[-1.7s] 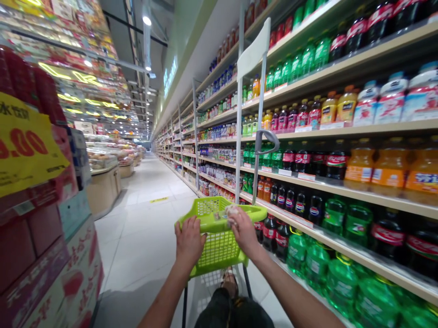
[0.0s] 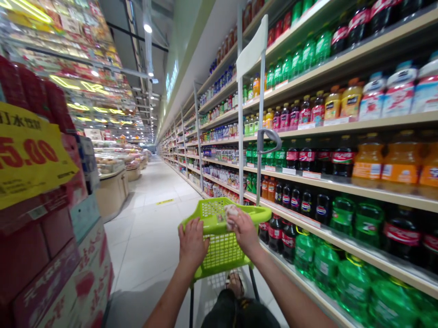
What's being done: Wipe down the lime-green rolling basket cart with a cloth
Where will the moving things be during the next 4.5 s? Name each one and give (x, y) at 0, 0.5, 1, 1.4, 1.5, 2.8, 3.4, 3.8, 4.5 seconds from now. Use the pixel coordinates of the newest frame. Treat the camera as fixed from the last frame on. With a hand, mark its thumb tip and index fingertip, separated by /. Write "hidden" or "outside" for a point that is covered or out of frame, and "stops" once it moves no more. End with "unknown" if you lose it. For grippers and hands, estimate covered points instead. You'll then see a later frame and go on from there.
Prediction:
lime-green basket cart: (220, 237) (220, 236) (219, 235) (223, 234) (222, 234) (221, 235) (216, 226) (207, 214) (204, 208)
small whitish cloth: (231, 214) (221, 217) (227, 216) (213, 221) (204, 224) (201, 220) (193, 216) (198, 210) (210, 211)
left hand: (204, 237)/(204, 223) (205, 237)/(204, 222) (232, 216)/(230, 208) (211, 227)/(216, 217) (208, 227)/(211, 217) (200, 226)/(205, 216) (193, 220)/(195, 213) (199, 213)/(201, 208) (213, 215)/(215, 207)
right hand: (235, 224)/(229, 218) (227, 228)/(221, 223) (223, 233)/(226, 205) (252, 229)/(245, 208) (250, 229)/(244, 209) (248, 231)/(240, 213) (240, 221)/(237, 207) unknown

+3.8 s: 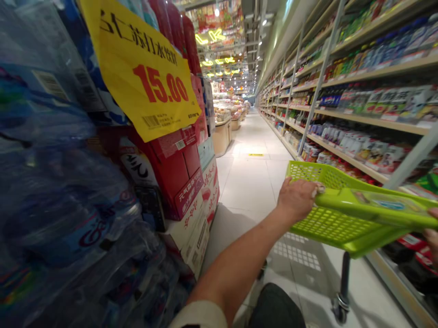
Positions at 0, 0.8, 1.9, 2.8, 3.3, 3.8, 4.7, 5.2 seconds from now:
lime-green basket cart: (342, 208) (335, 195) (377, 223) (413, 228) (413, 228) (413, 228) (341, 209) (340, 213)
small whitish cloth: (317, 190) (341, 201) (357, 223) (309, 213) (339, 222) (352, 219) (293, 196) (303, 203)
left hand: (318, 194)/(322, 188) (346, 210)/(355, 199) (340, 228)/(358, 220) (303, 218)/(311, 209) (325, 224)/(340, 217) (330, 224)/(350, 217) (293, 201)/(296, 192) (305, 204)/(308, 194)

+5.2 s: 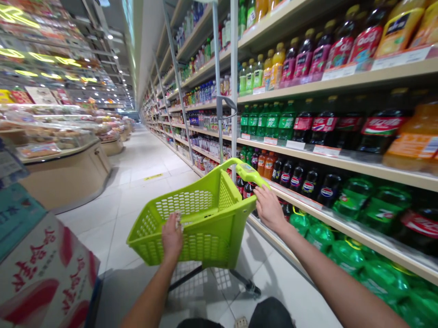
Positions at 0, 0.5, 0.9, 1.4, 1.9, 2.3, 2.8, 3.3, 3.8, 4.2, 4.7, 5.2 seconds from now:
lime-green basket cart: (195, 219) (196, 220) (192, 224) (193, 229) (193, 226) (194, 226) (195, 226) (197, 225) (197, 225) (198, 223) (198, 223) (201, 222)
small whitish cloth: (179, 222) (210, 211) (239, 205) (275, 190) (260, 192) (262, 205) (252, 214) (247, 217) (255, 216) (237, 227) (236, 233) (230, 231)
left hand: (180, 222)/(181, 211) (205, 223)/(211, 209) (240, 211)/(238, 202) (203, 231)/(198, 214) (203, 237)/(203, 217) (202, 238)/(204, 218) (203, 237)/(205, 218) (204, 238)/(207, 217) (205, 237)/(207, 217) (206, 236)/(207, 217) stops
right hand: (258, 201)/(253, 190) (261, 205)/(254, 191) (245, 220)/(243, 202) (275, 204)/(270, 191) (263, 212)/(255, 201) (266, 222)/(258, 210) (260, 227)/(249, 216) (257, 231)/(246, 221) (264, 231)/(253, 221) (247, 240)/(234, 234) (244, 245)/(233, 241) (237, 242)/(225, 237)

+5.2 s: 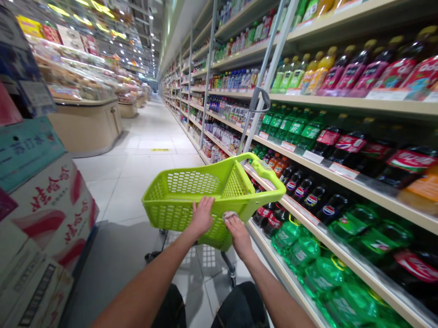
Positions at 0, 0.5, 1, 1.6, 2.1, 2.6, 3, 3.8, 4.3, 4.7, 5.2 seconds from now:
lime-green basket cart: (207, 200) (212, 203) (214, 203) (217, 202) (217, 202) (213, 199) (212, 198) (211, 201) (209, 201) stops
small whitish cloth: (229, 217) (228, 225) (215, 227) (205, 211) (168, 203) (187, 199) (199, 207) (214, 215) (232, 201) (241, 221) (240, 194)
left hand: (207, 217)/(214, 200) (203, 221)/(212, 201) (193, 220)/(199, 203) (165, 222)/(170, 203) (146, 221)/(157, 199) (158, 216)/(167, 198) (177, 217)/(188, 199) (193, 219)/(204, 201) (200, 220)/(210, 201) (208, 221)/(217, 201) (210, 224)/(217, 202)
right hand: (233, 228)/(223, 221) (231, 233)/(220, 226) (218, 236)/(206, 230) (210, 227)/(200, 220) (168, 221)/(158, 217) (188, 217)/(180, 212) (201, 222)/(193, 217) (219, 226)/(210, 221) (240, 217)/(231, 209) (250, 231)/(240, 224) (242, 213)/(232, 205)

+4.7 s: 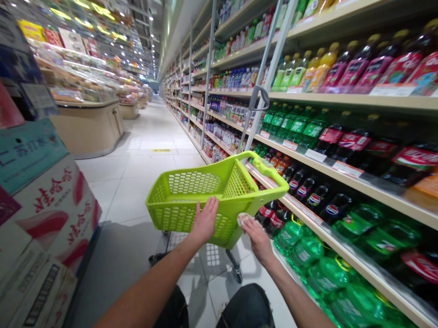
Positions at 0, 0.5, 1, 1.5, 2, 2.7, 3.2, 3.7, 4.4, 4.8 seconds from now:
lime-green basket cart: (209, 200) (207, 199) (206, 201) (207, 201) (208, 201) (211, 201) (216, 202) (218, 205) (225, 203) (226, 202)
small whitish cloth: (244, 220) (242, 192) (280, 185) (285, 184) (286, 184) (259, 188) (243, 201) (228, 205) (183, 208) (198, 207)
left hand: (210, 220)/(219, 200) (212, 223)/(218, 200) (214, 225)/(221, 202) (215, 225)/(222, 203) (215, 226)/(223, 203) (217, 224)/(224, 203) (239, 206)/(244, 197) (223, 207)/(230, 200) (178, 211)/(185, 204) (190, 213)/(199, 204)
right hand: (253, 229)/(242, 222) (244, 211)/(234, 203) (283, 191)/(279, 181) (286, 189)/(279, 185) (290, 193)/(281, 185) (265, 198)/(255, 191) (256, 191)/(252, 186) (234, 204)/(230, 201) (241, 206)/(238, 200) (242, 206)/(239, 199)

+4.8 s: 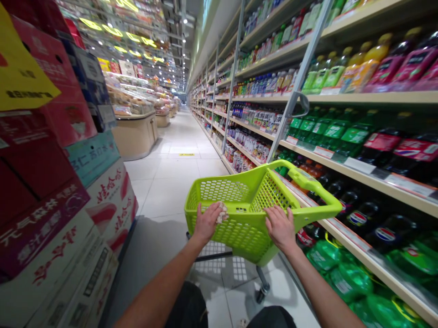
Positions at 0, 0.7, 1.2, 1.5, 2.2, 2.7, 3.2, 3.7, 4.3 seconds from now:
lime-green basket cart: (250, 211) (253, 212) (249, 203) (247, 202) (250, 206) (249, 203) stops
small whitish cloth: (222, 213) (195, 212) (210, 224) (212, 231) (232, 242) (224, 226) (224, 225) (251, 241) (236, 232)
left hand: (214, 218)/(223, 210) (187, 217)/(195, 207) (203, 229)/(211, 219) (207, 232)/(216, 225) (230, 243)/(236, 237) (218, 227)/(226, 221) (220, 227)/(227, 220) (244, 241)/(252, 235) (234, 234)/(241, 228)
right hand: (268, 217)/(264, 210) (255, 221)/(253, 210) (237, 223)/(237, 210) (250, 222)/(248, 213) (264, 223)/(270, 213) (261, 232)/(263, 219) (260, 229)/(262, 215) (263, 228)/(263, 217) (262, 229)/(260, 219)

